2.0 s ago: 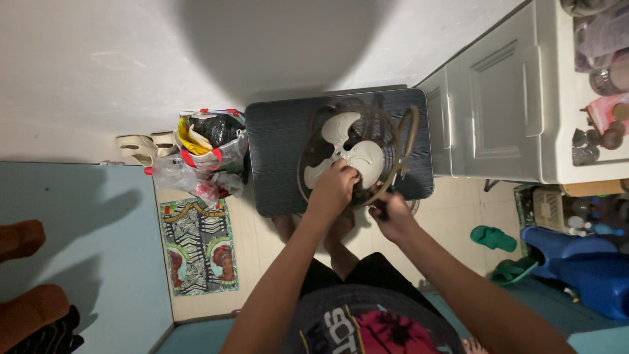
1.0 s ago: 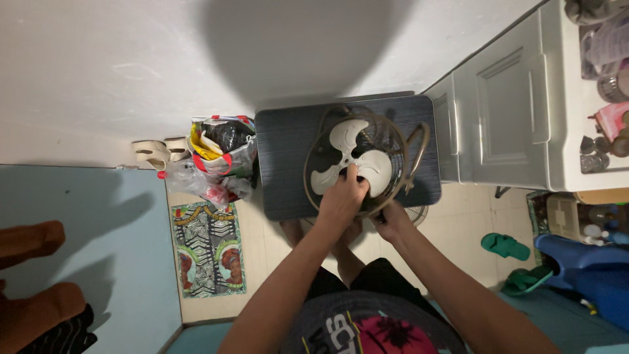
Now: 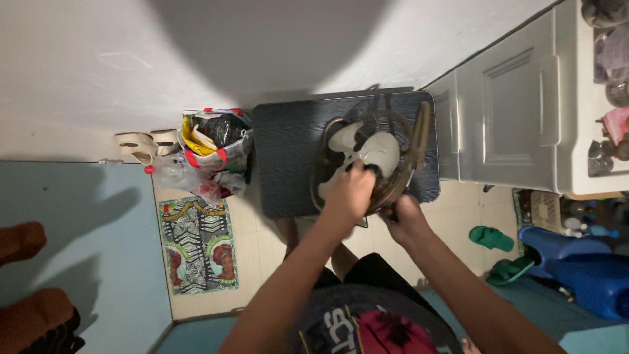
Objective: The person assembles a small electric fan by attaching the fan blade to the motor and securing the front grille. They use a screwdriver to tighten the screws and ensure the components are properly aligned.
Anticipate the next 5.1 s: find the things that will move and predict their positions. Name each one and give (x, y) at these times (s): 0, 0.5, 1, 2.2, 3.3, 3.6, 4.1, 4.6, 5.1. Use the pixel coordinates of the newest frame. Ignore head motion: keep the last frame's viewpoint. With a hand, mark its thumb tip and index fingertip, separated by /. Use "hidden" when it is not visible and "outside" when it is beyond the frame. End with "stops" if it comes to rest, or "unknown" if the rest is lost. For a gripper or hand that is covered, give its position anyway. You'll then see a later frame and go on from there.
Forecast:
small metal electric fan with white blades: (370, 160) (367, 165) (364, 164) (366, 151) (313, 149) (311, 148) (310, 150) (313, 150) (317, 157)
black-handled screwdriver: (393, 212) (395, 218) (393, 215) (403, 172) (331, 174) (329, 172) (322, 168) (331, 172) (331, 161)
left hand: (363, 186)/(366, 184) (368, 194)/(367, 187) (358, 193)/(368, 181) (364, 173)/(368, 186) (270, 154)/(298, 156) (269, 155)/(296, 156) (270, 154)/(297, 157) (270, 155)/(297, 152) (290, 158)/(298, 159)
right hand: (385, 190)/(384, 192) (386, 190)/(383, 190) (387, 194)/(382, 191) (382, 177)/(378, 166) (330, 180)/(322, 168) (327, 179)/(319, 167) (328, 180)/(321, 165) (324, 183)/(319, 166) (324, 172)/(318, 153)

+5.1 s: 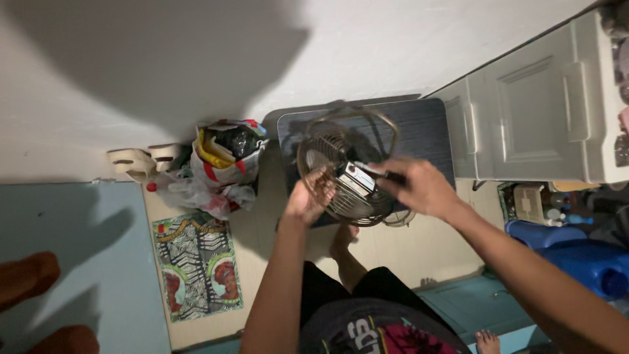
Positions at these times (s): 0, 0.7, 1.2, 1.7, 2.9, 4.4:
black-handled screwdriver: (383, 174) (376, 166) (353, 163) (348, 158) stops
left hand: (319, 171)/(326, 171) (319, 164)/(301, 161) (317, 167)/(291, 152) (323, 168)/(295, 145) stops
right hand: (377, 185)/(369, 167) (369, 175)/(364, 162) (355, 168)/(354, 160) (350, 161)/(351, 156) (350, 168)/(351, 162) (348, 167)/(353, 162)

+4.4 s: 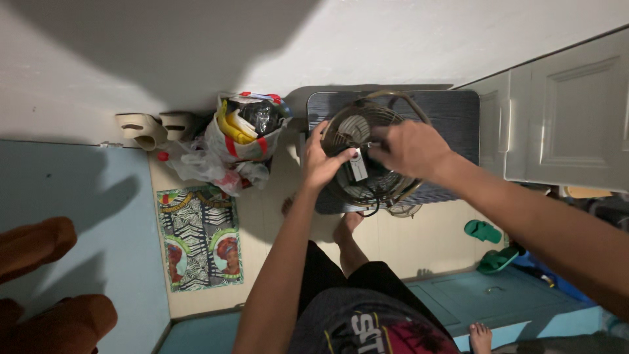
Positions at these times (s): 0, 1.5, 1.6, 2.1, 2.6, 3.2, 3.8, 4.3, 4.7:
small metal electric fan with white blades: (371, 153) (373, 154) (373, 153) (375, 156) (401, 148) (413, 151) (462, 137) (440, 154) (424, 162)
black-handled screwdriver: (375, 145) (381, 146) (381, 145) (397, 147) (449, 137) (460, 138) (493, 149) (466, 204) (454, 216)
left hand: (354, 153)/(324, 122) (357, 153)/(324, 122) (358, 153)/(329, 129) (341, 155)/(338, 137) (382, 137)/(377, 119) (392, 132)/(389, 116) (451, 173)/(446, 148) (467, 203)/(462, 194) (434, 193)/(433, 186)
right hand: (381, 153)/(385, 147) (390, 151)/(394, 152) (400, 155)/(387, 146) (405, 147)/(407, 143) (455, 142)/(451, 134) (484, 166)/(468, 131) (477, 160)/(468, 163) (452, 181)/(446, 185) (437, 188)/(433, 192)

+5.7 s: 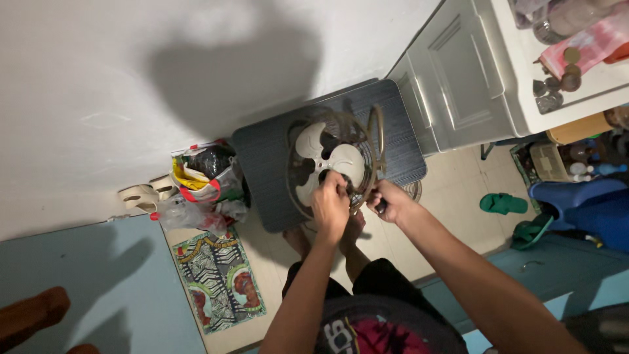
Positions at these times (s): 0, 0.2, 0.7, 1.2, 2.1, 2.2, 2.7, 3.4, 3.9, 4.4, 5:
small metal electric fan with white blades: (334, 163) (332, 163) (329, 160) (320, 149) (314, 144) (314, 144) (310, 145) (308, 143) (310, 145) (312, 155) (311, 160)
black-handled screwdriver: (381, 205) (380, 204) (362, 200) (345, 182) (347, 187) (348, 186) (341, 189) (339, 188) (338, 194) (347, 199) (349, 198)
left hand: (340, 185)/(340, 182) (338, 186)/(337, 185) (328, 180)/(320, 178) (312, 161)/(302, 158) (318, 160)/(306, 156) (317, 159)/(307, 155) (309, 160)/(299, 156) (308, 159)/(296, 154) (316, 166)/(301, 165) (318, 173)/(308, 174) (314, 179)/(306, 182)
right hand: (368, 184)/(364, 184) (362, 185)/(361, 187) (349, 179)/(342, 178) (334, 156)/(333, 165) (341, 162)/(335, 170) (341, 163)/(335, 170) (336, 164)/(329, 171) (335, 164)/(329, 170) (333, 169)/(326, 173) (336, 175)/(331, 175) (333, 178)/(331, 181)

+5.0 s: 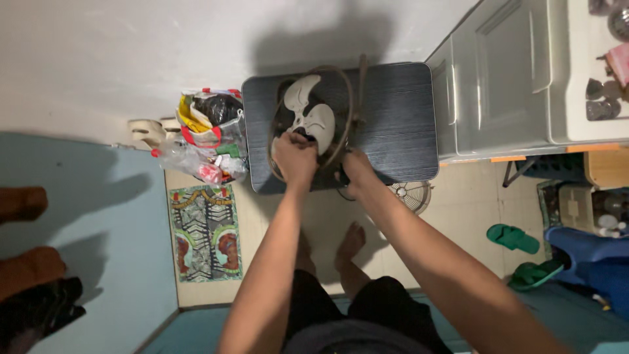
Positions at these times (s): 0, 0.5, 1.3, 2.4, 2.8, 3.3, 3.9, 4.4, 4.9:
left hand: (312, 142)/(302, 142) (316, 145)/(308, 145) (318, 144)/(308, 143) (325, 131)/(309, 130) (310, 134)/(311, 133) (313, 142)/(313, 143) (313, 141)/(316, 140) (313, 141)/(317, 138) (311, 147)/(317, 145)
right hand: (334, 149)/(330, 151) (346, 150)/(338, 149) (345, 151)/(340, 151) (339, 151)/(336, 149) (339, 149)/(334, 149) (341, 148)/(337, 148) (343, 147)/(342, 150) (349, 148)/(340, 149) (362, 144)/(345, 150)

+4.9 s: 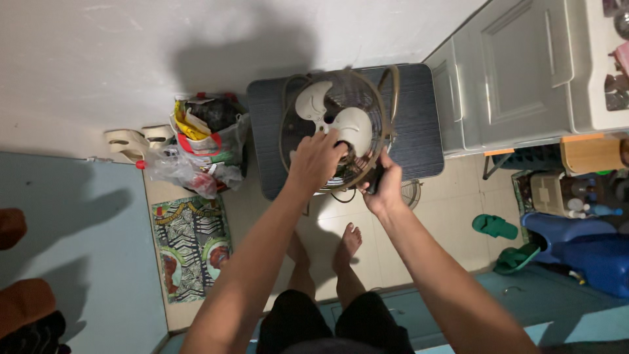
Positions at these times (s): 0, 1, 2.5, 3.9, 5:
left hand: (337, 153)/(342, 151) (348, 151)/(348, 149) (351, 147)/(348, 149) stops
right hand: (385, 147)/(369, 154) (402, 134)/(377, 141) (412, 114)/(368, 123) (373, 125)/(361, 133) (372, 122)/(360, 131)

